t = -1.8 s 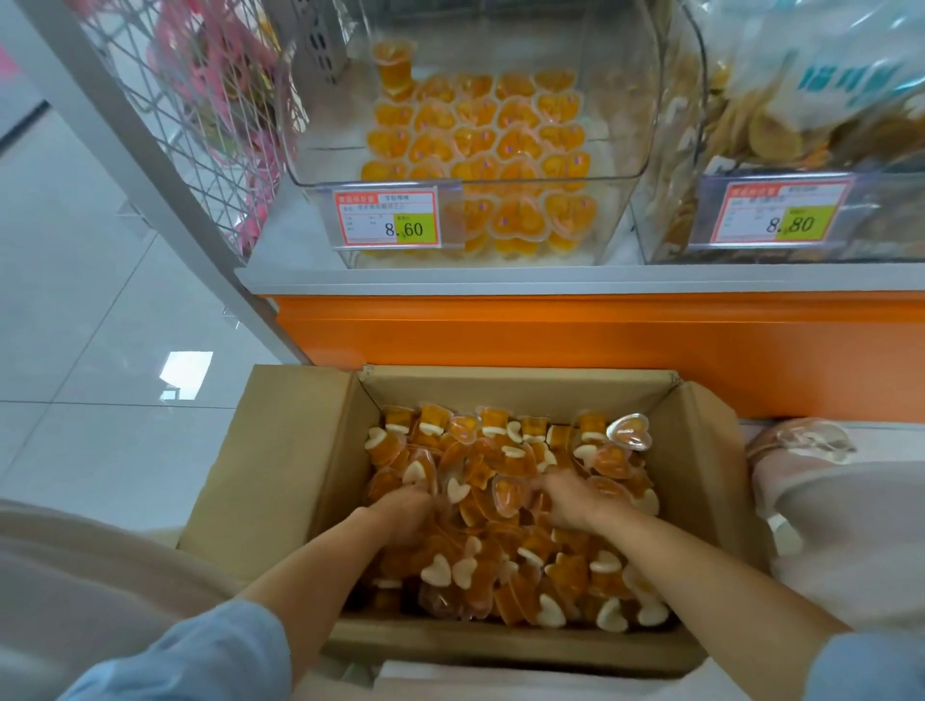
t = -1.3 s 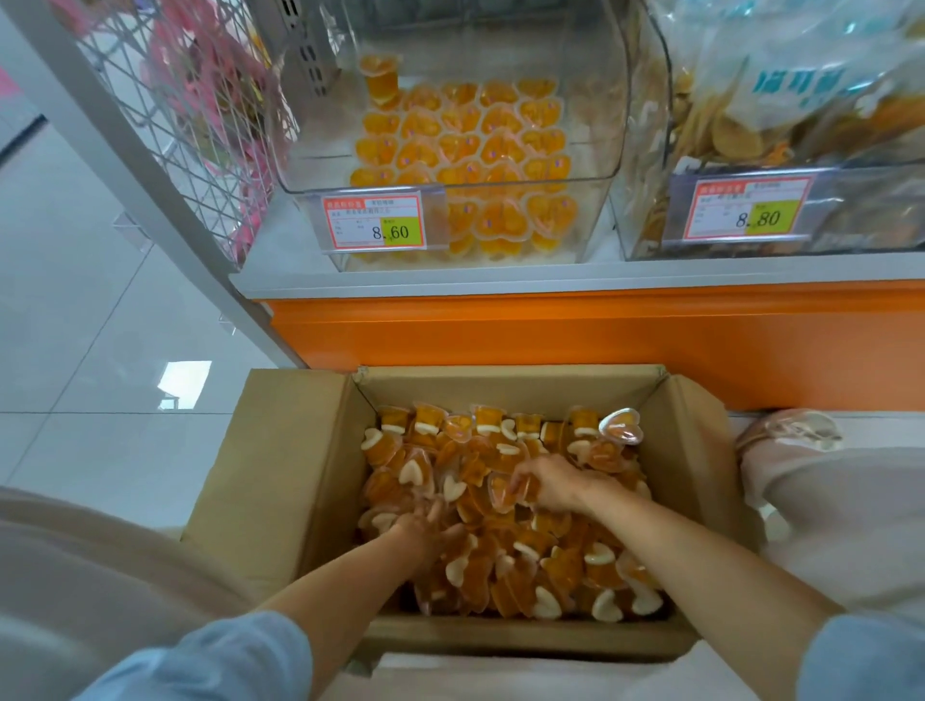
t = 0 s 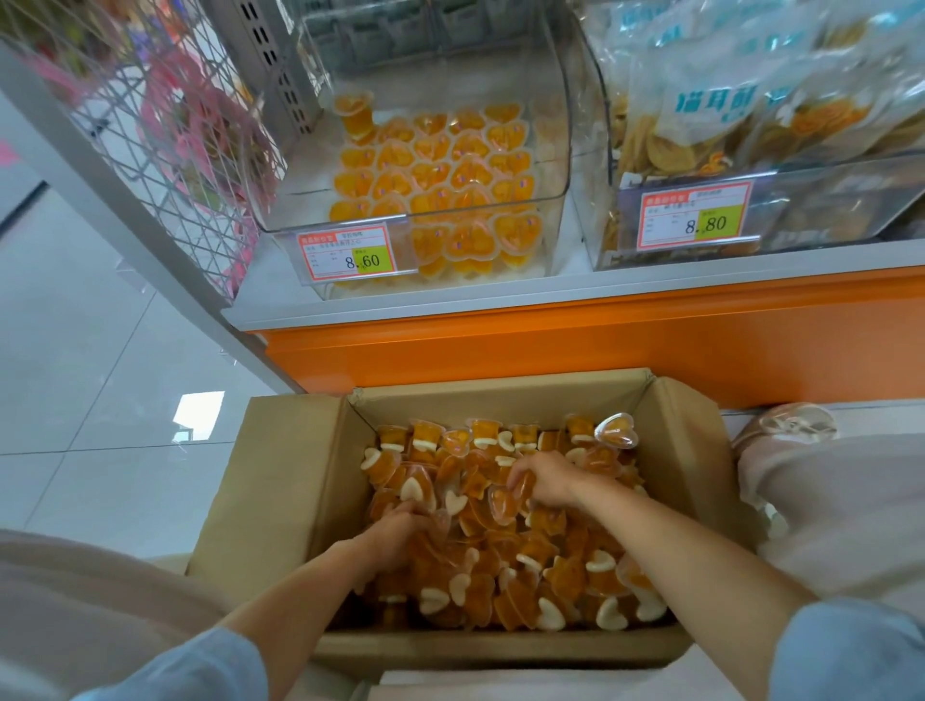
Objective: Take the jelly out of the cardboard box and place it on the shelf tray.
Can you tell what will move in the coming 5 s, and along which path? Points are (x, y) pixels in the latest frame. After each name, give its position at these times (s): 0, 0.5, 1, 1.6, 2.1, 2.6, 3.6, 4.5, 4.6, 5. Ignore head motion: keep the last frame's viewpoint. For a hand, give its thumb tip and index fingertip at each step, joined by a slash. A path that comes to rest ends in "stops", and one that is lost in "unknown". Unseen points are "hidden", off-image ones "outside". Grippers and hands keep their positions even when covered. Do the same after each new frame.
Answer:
handful of orange jelly cups: (422, 538) (397, 451) (331, 224) (366, 203) (372, 219) (372, 219) (372, 219) hidden hidden hidden
handful of orange jelly cups: (530, 491) (518, 436) (544, 207) (449, 172) (446, 212) (446, 212) (446, 212) hidden hidden hidden
heart-shaped orange jelly cup: hidden hidden hidden hidden (399, 66) (390, 86) (398, 74) (389, 110) (382, 105) (382, 105)
right hand: (532, 497)/(505, 489) (513, 436)/(477, 432) (530, 229)/(475, 183) (443, 184)/(408, 157) (382, 112)/(392, 29) (384, 152)/(364, 28) (383, 105)/(409, 54) (390, 122)/(402, 80) (385, 93)/(393, 58) (391, 189)/(406, 188)

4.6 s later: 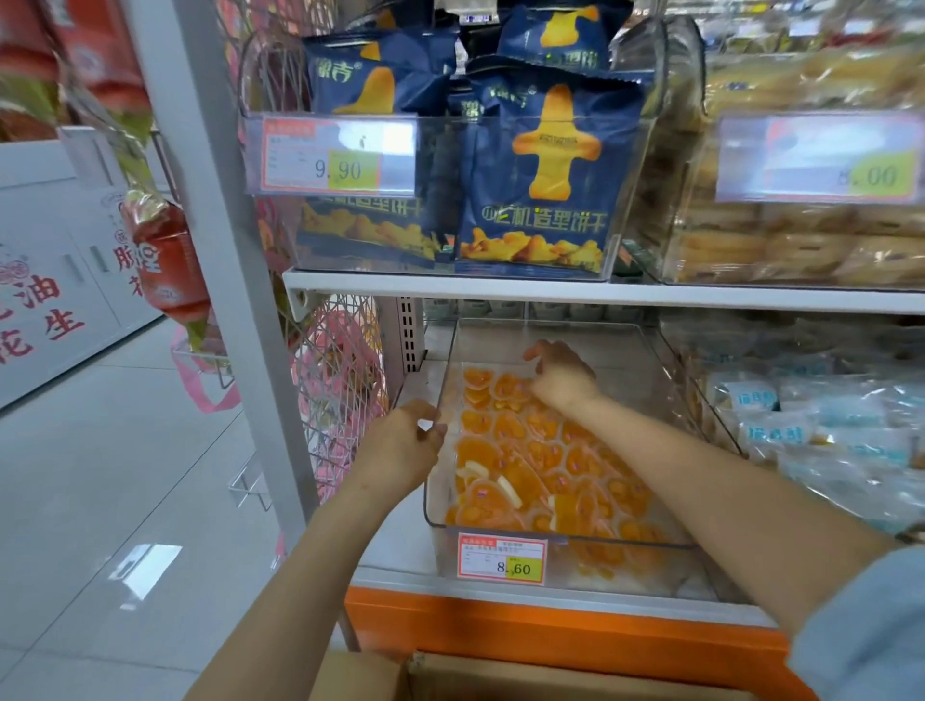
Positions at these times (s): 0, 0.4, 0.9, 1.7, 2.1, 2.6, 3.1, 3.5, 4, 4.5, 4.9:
heart-shaped orange jelly cup: hidden (522, 461) (531, 402) (550, 390) (553, 385) (542, 382) stops
heart-shaped orange jelly cup: hidden hidden hidden hidden hidden hidden (569, 472) (571, 426) (589, 386) (570, 387) (570, 388)
heart-shaped orange jelly cup: hidden hidden hidden hidden hidden hidden hidden hidden (476, 458) (476, 458) (515, 433)
left hand: (440, 415)/(437, 408) (476, 395)/(482, 369) (540, 432)/(521, 388) (511, 404)/(515, 386) (459, 392)/(460, 370) (477, 392)/(480, 372) (597, 487)/(567, 451) (577, 433)/(573, 430) (516, 425)/(508, 393) (475, 418)/(482, 422) (503, 400)/(505, 404)
right hand: (516, 382)/(524, 356) (518, 469)/(532, 470) (558, 408)/(553, 411) (557, 428)/(545, 359) (545, 393)/(559, 372) (538, 378)/(544, 371) (561, 405)/(556, 378) (578, 452)/(574, 385) (577, 414)/(591, 386) (572, 407)/(581, 399) (578, 405)/(585, 394)

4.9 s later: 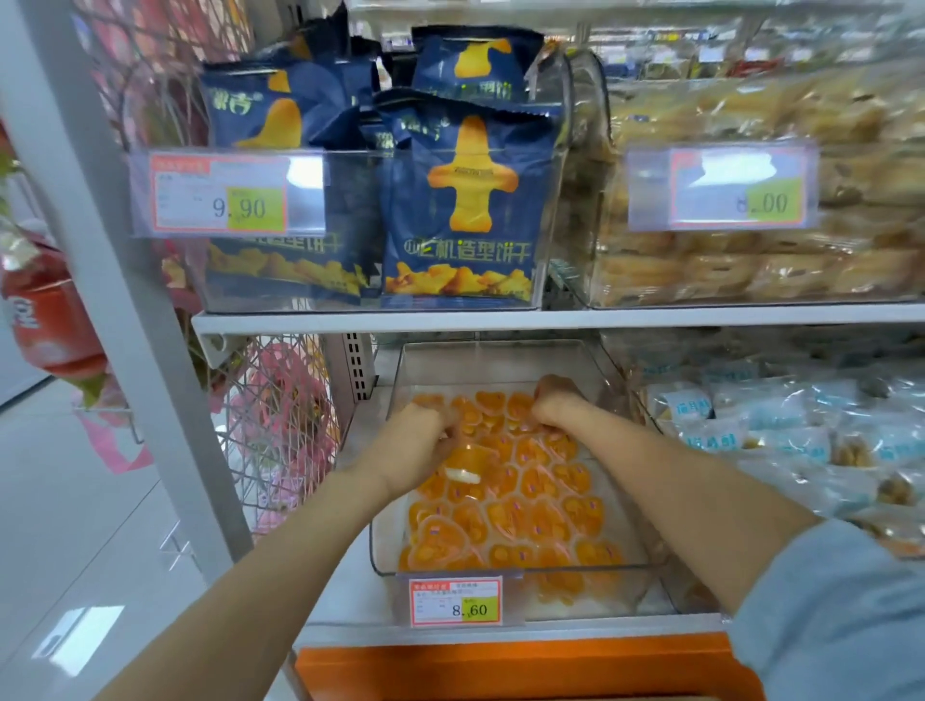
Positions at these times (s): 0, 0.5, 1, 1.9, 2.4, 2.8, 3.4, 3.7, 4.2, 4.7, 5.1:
heart-shaped orange jelly cup: (465, 463) (491, 439) (522, 460) (526, 458) (548, 386) (550, 397) stops
heart-shaped orange jelly cup: (438, 541) (438, 541) (438, 541) (438, 541) (438, 541) (438, 541) (442, 527) (443, 502) (482, 470) (483, 484) (457, 430)
left hand: (451, 429)/(454, 432) (472, 440)/(485, 422) (495, 470)/(494, 422) (519, 443)/(492, 425) (452, 444)/(449, 420) (463, 442)/(465, 426) (430, 428)/(436, 421) (412, 441)/(420, 430) (477, 461)/(460, 454) (469, 459)/(467, 469) (385, 420)/(379, 419)
right hand: (530, 423)/(537, 411) (495, 450)/(490, 422) (524, 509)/(503, 428) (524, 500)/(507, 425) (542, 400)/(546, 364) (548, 409)/(551, 394) (456, 543)/(443, 501) (437, 540)/(435, 499) (483, 464)/(471, 443) (479, 535)/(463, 449) (442, 460)/(459, 413)

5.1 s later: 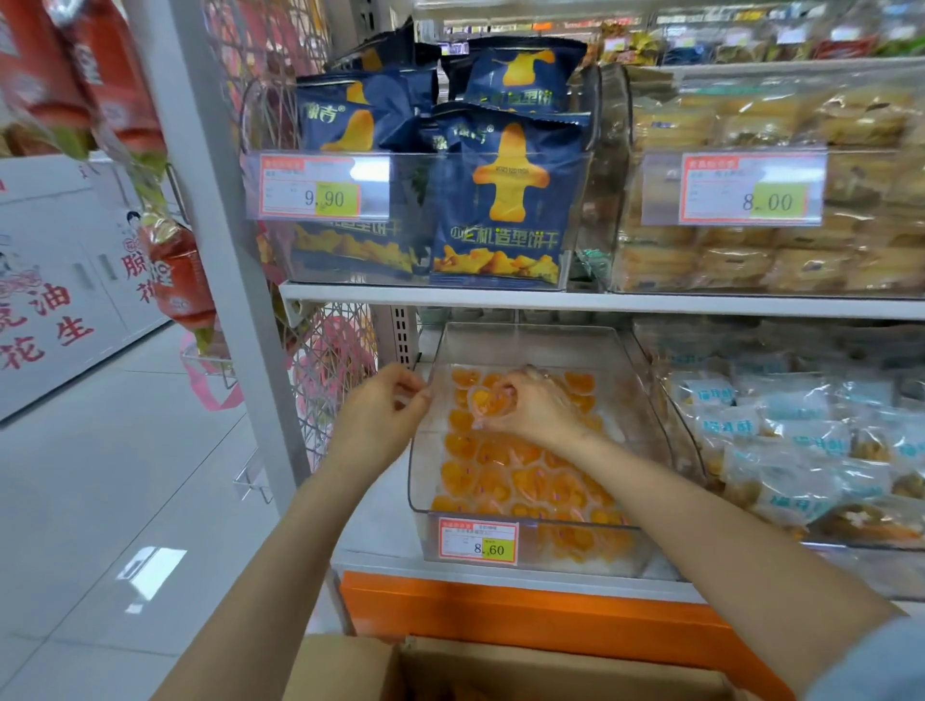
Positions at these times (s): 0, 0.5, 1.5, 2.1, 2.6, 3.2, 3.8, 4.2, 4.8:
heart-shaped orange jelly cup: (488, 402) (465, 398) hidden (463, 400) stops
left hand: (426, 382)/(421, 382) (418, 384)/(416, 382) (484, 423)/(489, 426) outside outside outside outside outside outside
right hand: (473, 425)/(492, 387) (453, 415)/(462, 378) (505, 418)/(503, 391) outside outside outside outside outside outside

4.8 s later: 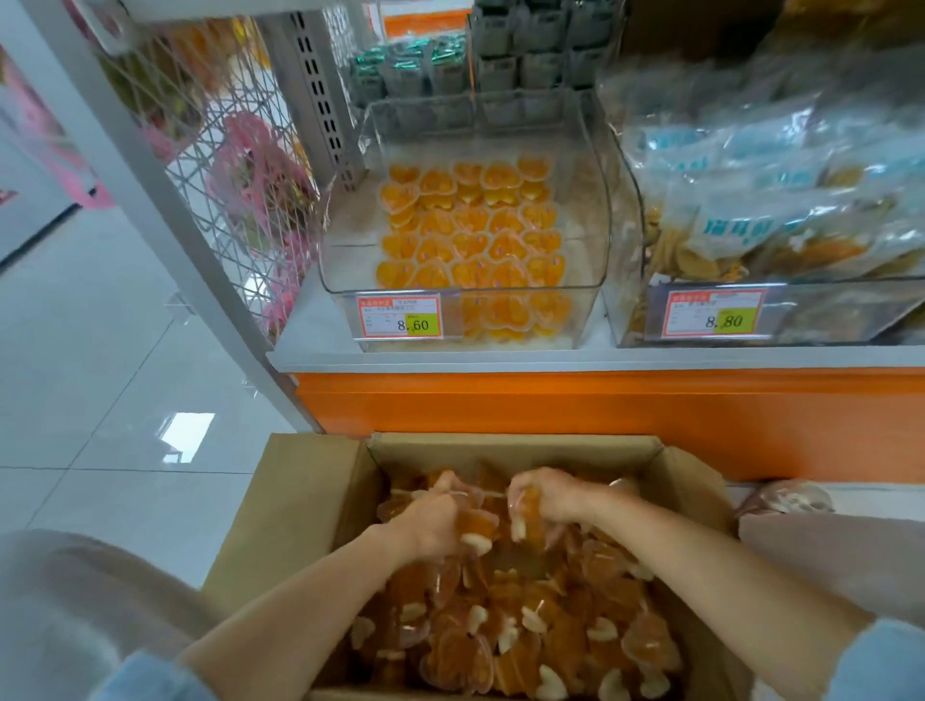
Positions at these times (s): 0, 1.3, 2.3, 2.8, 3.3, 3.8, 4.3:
handful of orange jelly cups: (473, 525) (436, 270) hidden hidden hidden hidden hidden
handful of orange jelly cups: (529, 516) (488, 250) hidden hidden hidden hidden hidden
heart-shaped orange jelly cup: hidden hidden (464, 189) (440, 205) (447, 186) (403, 163) (421, 180)
left hand: (487, 544)/(495, 508) (446, 291)/(441, 239) (457, 191)/(453, 194) (448, 181)/(434, 197) (446, 175)/(437, 187) (412, 159)/(421, 152) (402, 185)/(436, 171)
right hand: (531, 508)/(504, 519) (490, 278)/(464, 220) (442, 235)/(461, 157) (446, 244)/(435, 159) (453, 224)/(450, 189) (461, 206)/(459, 201) (458, 215)/(455, 211)

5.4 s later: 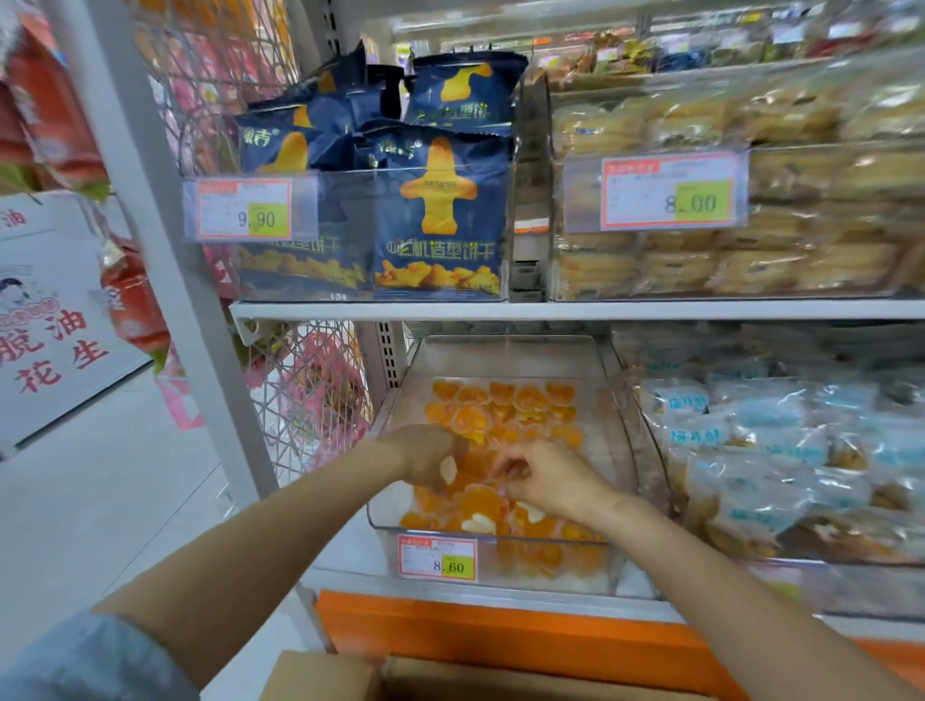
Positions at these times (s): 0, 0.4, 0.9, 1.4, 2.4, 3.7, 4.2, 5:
heart-shaped orange jelly cup: (460, 465) (465, 428) (472, 432) (491, 440) (458, 421) hidden hidden hidden
heart-shaped orange jelly cup: (480, 512) (480, 512) (480, 512) (480, 512) (480, 512) (486, 413) (457, 412) (462, 421)
left hand: (447, 492)/(463, 457) (465, 431)/(470, 428) (473, 426)/(478, 429) (490, 426)/(489, 432) (450, 412)/(453, 403) (499, 431)/(479, 391) (464, 414)/(464, 401) (547, 527)/(538, 492)
right hand: (493, 486)/(485, 475) (482, 443)/(481, 401) (481, 439)/(484, 406) (492, 435)/(503, 430) (512, 422)/(516, 424) (491, 427)/(493, 429) (557, 425)/(548, 427) (532, 440)/(534, 422)

